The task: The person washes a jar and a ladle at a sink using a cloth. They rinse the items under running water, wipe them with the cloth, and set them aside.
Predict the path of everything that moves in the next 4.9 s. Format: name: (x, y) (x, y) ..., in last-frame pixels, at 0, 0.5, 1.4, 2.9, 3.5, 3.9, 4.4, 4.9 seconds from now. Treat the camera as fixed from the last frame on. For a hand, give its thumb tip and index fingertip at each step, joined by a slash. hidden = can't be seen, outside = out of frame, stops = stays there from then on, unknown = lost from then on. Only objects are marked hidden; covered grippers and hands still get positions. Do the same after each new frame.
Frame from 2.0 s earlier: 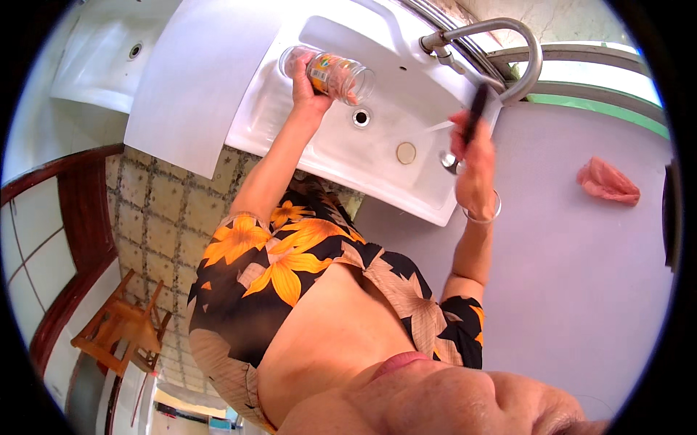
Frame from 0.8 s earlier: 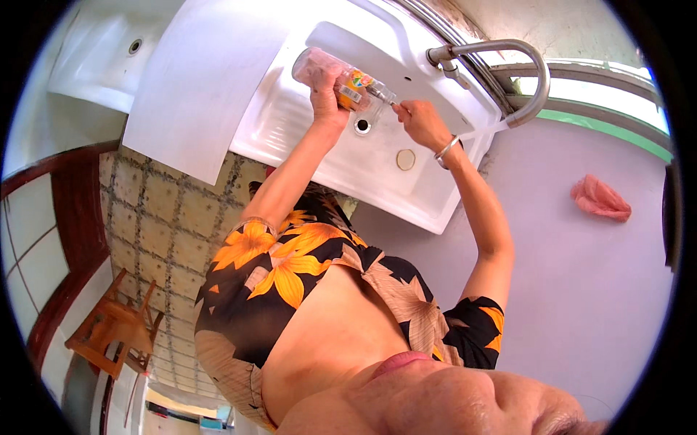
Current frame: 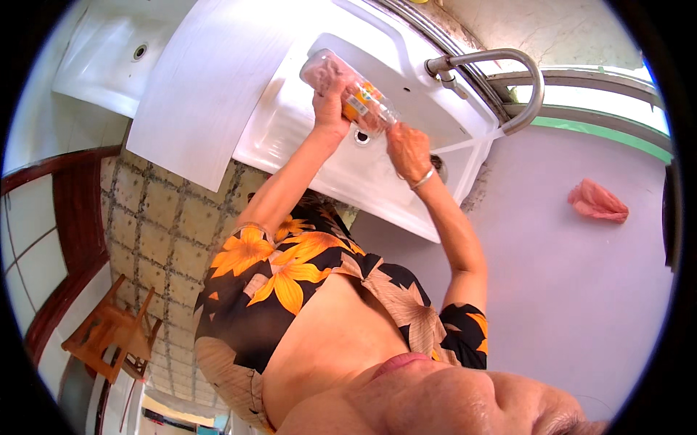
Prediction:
glass jar with orange label: (350, 92) (354, 96) (344, 99) (334, 78) (337, 83) (329, 78) (343, 84) (343, 86)
metal ladle with black handle: (393, 128) (395, 130) (395, 123) (378, 127) (389, 109) (386, 131) (382, 121) (368, 134)
pink washing cloth: (332, 77) (338, 79) (351, 102) (337, 81) (331, 76) (342, 84) (337, 78) (341, 85)
left hand: (346, 77)/(335, 68) (345, 76)/(346, 72) (329, 79)/(338, 80) (316, 59)/(326, 56) (322, 63)/(330, 62) (315, 59)/(324, 58) (340, 69)/(334, 65) (339, 68)/(340, 66)
right hand: (390, 129)/(395, 129) (383, 130)/(393, 134) (458, 108)/(457, 107) (407, 151)/(406, 136) (409, 128)/(399, 110) (408, 154)/(407, 141) (389, 135)/(393, 131) (375, 142)/(383, 144)

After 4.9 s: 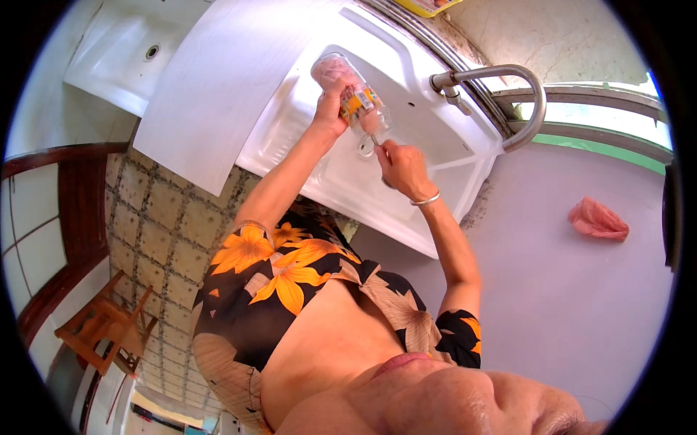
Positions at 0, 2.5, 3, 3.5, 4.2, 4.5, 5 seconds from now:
glass jar with orange label: (352, 96) (366, 96) (353, 93) (372, 82) (406, 148) (415, 155) (417, 152)
metal ladle with black handle: (375, 141) (422, 179) stops
pink washing cloth: (351, 95) (378, 102) (396, 138) (397, 154) (458, 210) (464, 218) (469, 213)
left hand: (350, 78)/(350, 76) (373, 78)/(370, 75) (366, 80)/(364, 79) (401, 91)/(383, 64) (412, 128)/(415, 135) (422, 140)/(425, 145) (426, 138)/(428, 145)
right hand: (381, 151)/(388, 153) (424, 140)/(420, 136) (403, 164)/(404, 143) (404, 161)/(410, 153) (466, 216)/(473, 210) (470, 224)/(475, 220) (475, 219)/(479, 215)

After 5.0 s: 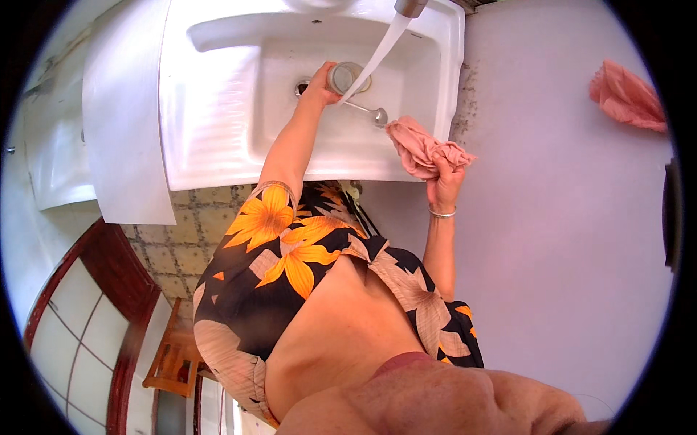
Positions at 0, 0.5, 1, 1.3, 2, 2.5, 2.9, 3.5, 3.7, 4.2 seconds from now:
glass jar with orange label: (347, 79) (342, 94) stops
metal ladle with black handle: (358, 107) (358, 107) (331, 127) (327, 145) (200, 160) (198, 137) (169, 144) (161, 158) (144, 159) (105, 175)
pink washing cloth: (426, 148) (451, 153) (450, 150) (433, 160) (221, 127) (199, 130) (231, 102) (168, 92) (190, 76) (187, 117)
left hand: (336, 62)/(348, 68) (340, 122)/(343, 122) (337, 132)/(336, 128) (313, 148)/(312, 148) (213, 135)/(225, 163) (194, 117)/(225, 146) (196, 154)/(192, 159) (187, 172)/(183, 179) (177, 170)/(178, 180) (146, 156)/(158, 156)
right hand: (438, 155)/(445, 145) (463, 159)/(469, 150) (463, 159)/(468, 151) (454, 160)/(453, 148) (223, 122)/(225, 130) (214, 141)/(225, 141) (248, 82)/(255, 80) (183, 88)/(199, 83) (217, 60)/(224, 59) (230, 72)/(226, 73)

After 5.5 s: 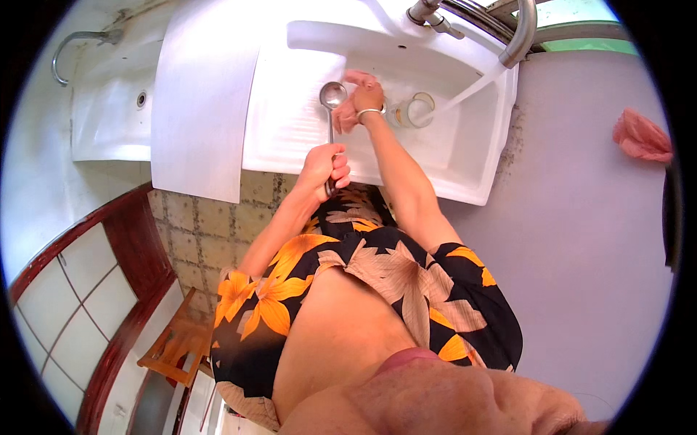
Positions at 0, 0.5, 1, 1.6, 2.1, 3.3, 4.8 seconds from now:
metal ladle with black handle: (331, 136) (398, 102) (376, 123) (340, 157) (339, 152) (367, 139) (435, 109)
pink washing cloth: (351, 103) (376, 138) stops
curved metal faucet spout: (526, 17) (526, 17) (438, 1) outside outside (505, 38) (501, 49)
left hand: (340, 144)/(343, 149) (413, 107)/(416, 110) (395, 132)/(400, 135) (356, 163)/(357, 170) (351, 155)/(355, 158) (377, 146)/(383, 149) (433, 103)/(426, 117)
right hand: (355, 88)/(360, 79) (426, 128)/(423, 133) outside outside outside (497, 53)/(480, 42) (436, 101)/(425, 100)

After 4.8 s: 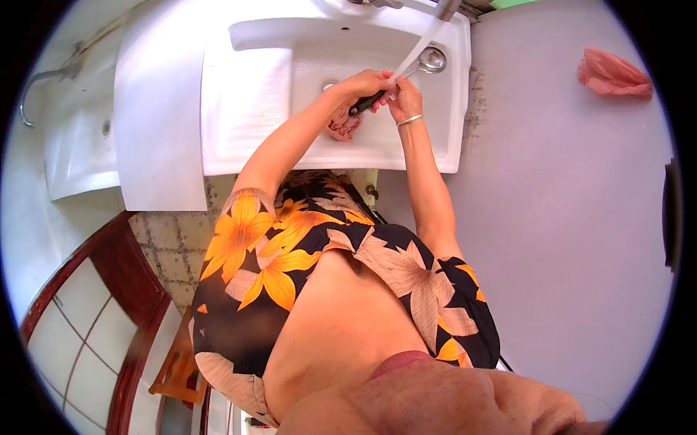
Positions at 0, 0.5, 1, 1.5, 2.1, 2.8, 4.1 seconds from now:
metal ladle with black handle: (396, 83) (421, 76) (333, 68) (349, 113) (354, 108) (324, 116) (312, 71)
pink washing cloth: (344, 124) (344, 124) (344, 124) (344, 124) (344, 124) (344, 124) (343, 110)
left hand: (394, 77)/(389, 92) (385, 107)/(383, 97) (338, 74)/(339, 84) (342, 125)/(344, 142) (351, 124)/(349, 139) (316, 132)/(307, 148) (328, 93)/(320, 78)
right hand: (397, 74)/(386, 75) (414, 69)/(408, 69) (396, 84)/(390, 88) (374, 96)/(356, 103) (376, 98)/(375, 96) (364, 76)/(350, 80) (354, 119)/(359, 101)

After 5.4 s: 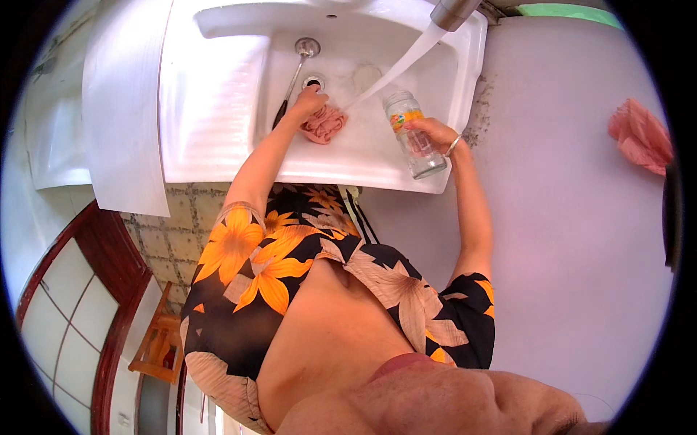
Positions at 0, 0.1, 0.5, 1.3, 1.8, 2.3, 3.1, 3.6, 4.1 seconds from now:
glass jar with orange label: (414, 134) (417, 136) (411, 98) (410, 81) stops
pink washing cloth: (323, 124) (323, 124) (323, 124) (323, 124) (358, 110) (343, 115) (316, 105) (316, 108) (305, 100)
round gold jar lid: (367, 76) (367, 76) (367, 76) (334, 70) (313, 76) hidden hidden (290, 107) hidden
left hand: (326, 97)/(318, 87) (330, 99)/(322, 88) (329, 79)/(325, 73) (325, 59)/(325, 58) (306, 75)/(324, 55) (329, 64)/(344, 75) (305, 79)/(320, 84) (266, 90)/(282, 91) (288, 73)/(305, 79)
right hand: (406, 125)/(404, 129) (410, 121)/(408, 131) (394, 102)/(407, 95) (347, 119)/(347, 98) (349, 113)/(349, 98) (333, 98)/(332, 98) (306, 109)/(312, 97) (305, 95)/(308, 90) (292, 113)/(290, 97)

